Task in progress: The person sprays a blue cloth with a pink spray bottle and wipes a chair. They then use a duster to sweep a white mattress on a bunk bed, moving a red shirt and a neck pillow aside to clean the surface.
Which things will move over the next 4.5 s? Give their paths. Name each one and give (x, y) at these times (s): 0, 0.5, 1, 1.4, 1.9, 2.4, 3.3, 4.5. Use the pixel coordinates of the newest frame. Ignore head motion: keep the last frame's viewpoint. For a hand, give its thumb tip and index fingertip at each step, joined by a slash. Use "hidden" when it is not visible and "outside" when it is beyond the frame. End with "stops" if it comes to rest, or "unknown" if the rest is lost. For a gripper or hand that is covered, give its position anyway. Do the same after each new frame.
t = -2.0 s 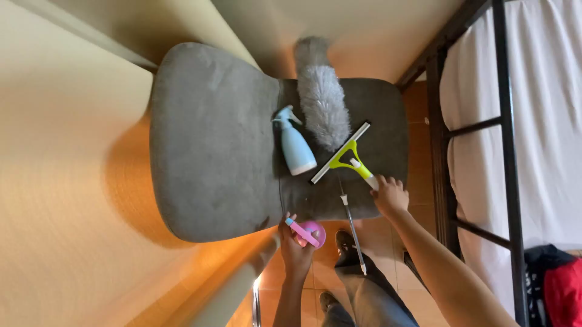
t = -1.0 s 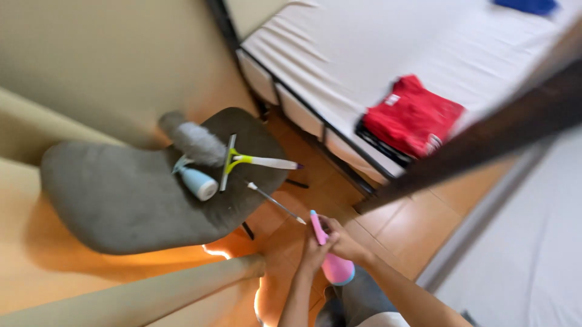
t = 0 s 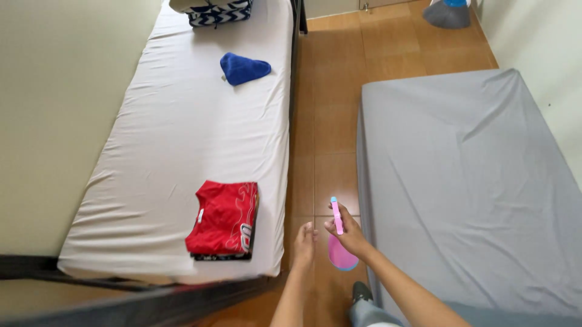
pink spray bottle: (341, 243) (326, 143) (308, 78) (320, 32) (274, 1) (266, 5) (273, 6) (273, 6)
blue cloth: (243, 69) (243, 69) (243, 69) (243, 69) (245, 75) (249, 63) outside outside
left hand: (310, 225)/(314, 225) (315, 160)/(321, 164) (298, 112)/(300, 117) (270, 102)/(265, 105) (237, 91)/(220, 96) (247, 79)/(246, 83) (302, 3)/(304, 4) (291, 12)/(281, 17)
right hand: (324, 225)/(331, 204) (313, 135)/(319, 122) (300, 79)/(304, 73) (309, 43)/(312, 38) (269, 22)/(272, 10) (266, 31)/(266, 12) (314, 16)/(310, 18) (294, 9)/(297, 12)

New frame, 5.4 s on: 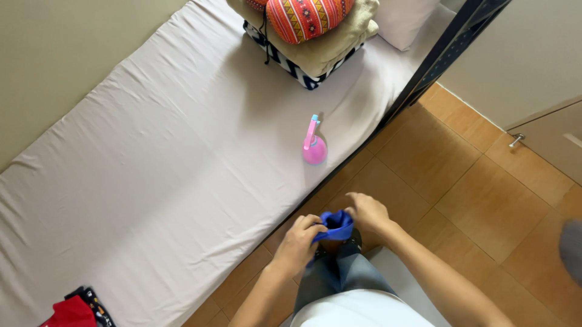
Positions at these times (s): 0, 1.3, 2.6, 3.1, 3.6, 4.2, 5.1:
pink spray bottle: (314, 146) (314, 146) (314, 146) (317, 149) (313, 145) (384, 147) (450, 123)
blue cloth: (335, 226) (328, 201) (299, 196) (274, 229) (284, 232) (347, 169) (425, 141)
left hand: (317, 245)/(327, 232) (279, 209)/(275, 201) (243, 200)/(255, 201) (271, 234)/(270, 225) (284, 230)/(284, 221) (344, 152)/(341, 142) (462, 120)/(442, 111)
right hand: (345, 214)/(346, 203) (373, 197)/(370, 182) (352, 176)/(339, 178) (307, 151)/(326, 118) (315, 125)/(319, 107) (371, 132)/(381, 103) (447, 122)/(432, 94)

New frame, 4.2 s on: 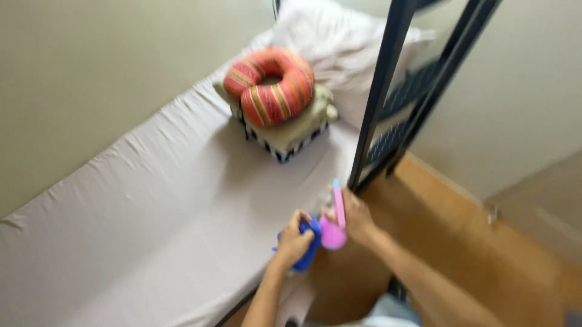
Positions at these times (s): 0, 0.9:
pink spray bottle: (334, 225) (400, 206)
blue cloth: (306, 243) (375, 222)
left hand: (303, 227)/(302, 218) (406, 205)/(391, 196)
right hand: (323, 211)/(333, 186) (398, 205)/(386, 179)

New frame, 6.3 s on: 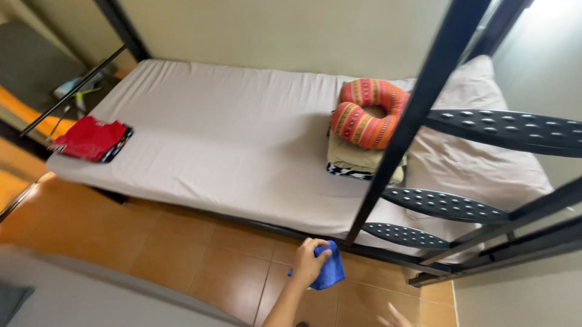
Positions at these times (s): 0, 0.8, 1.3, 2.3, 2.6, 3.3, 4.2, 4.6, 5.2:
blue cloth: (326, 267) (247, 236) (201, 148) (117, 191) (123, 190) (132, 189) (138, 194) (120, 198) (80, 185)
left hand: (329, 252)/(326, 244) (234, 265)/(237, 263) (183, 233)/(187, 234) (104, 183)/(113, 185) (109, 187)/(117, 188) (116, 187)/(127, 191) (124, 197)/(133, 200) (106, 202)/(119, 207) (67, 183)/(77, 187)
right hand: (378, 291)/(371, 296) (241, 224)/(242, 221) (192, 144)/(199, 131) (114, 191)/(107, 181) (113, 179)/(119, 168) (116, 175)/(127, 177) (117, 181)/(125, 181) (98, 187)/(104, 188) (73, 174)/(82, 171)

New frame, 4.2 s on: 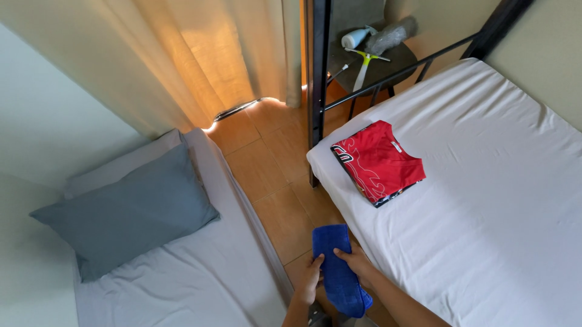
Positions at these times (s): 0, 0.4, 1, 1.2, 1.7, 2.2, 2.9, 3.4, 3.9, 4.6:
blue cloth: (339, 270) (319, 256) (284, 185) (284, 165) (265, 128) (266, 125) (288, 131) (295, 130) (315, 103) (316, 90)
light blue spray bottle: (356, 37) (356, 37) (356, 37) (356, 37) (356, 37) (356, 37) (340, 48) (340, 41) (340, 54) (340, 54)
green and white squeegee: (366, 63) (366, 63) (366, 63) (366, 63) (366, 63) (366, 63) (366, 63) (366, 63) (355, 84) (371, 93)
left hand: (321, 253)/(322, 253) (302, 245)/(304, 247) (275, 175)/(278, 178) (277, 157)/(279, 162) (263, 120)/(264, 122) (269, 117)/(271, 121) (287, 129)/(287, 130) (294, 127)/(295, 129) (314, 99)/(315, 103) (316, 86)/(314, 90)
right hand: (334, 249)/(335, 241) (310, 237)/(311, 232) (286, 170)/(292, 164) (289, 151)/(292, 150) (311, 145)/(318, 142) (323, 133)/(329, 138) (337, 70)/(351, 78) (335, 64)/(350, 62) (347, 113)/(362, 111) (337, 109)/(346, 113)

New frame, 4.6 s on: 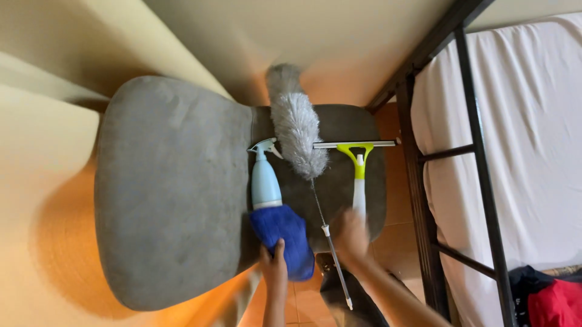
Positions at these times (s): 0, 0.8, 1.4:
blue cloth: (285, 238) (278, 207) (296, 254)
gray fluffy duster: (298, 133) (298, 144) (291, 218)
left hand: (282, 240)/(276, 236) (289, 260)/(286, 254) (300, 274)/(292, 264)
right hand: (336, 221)/(347, 209) (298, 255)/(309, 251) outside

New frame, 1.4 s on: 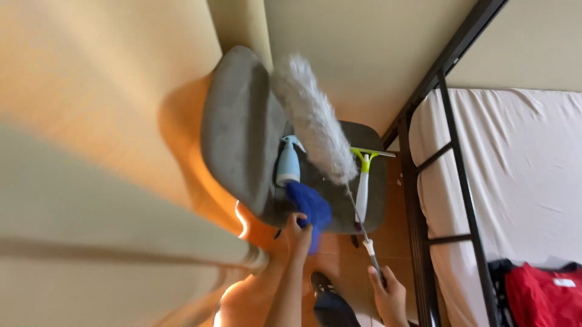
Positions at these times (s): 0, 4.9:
blue cloth: (310, 210) outside
left hand: (311, 224)/(306, 218) outside

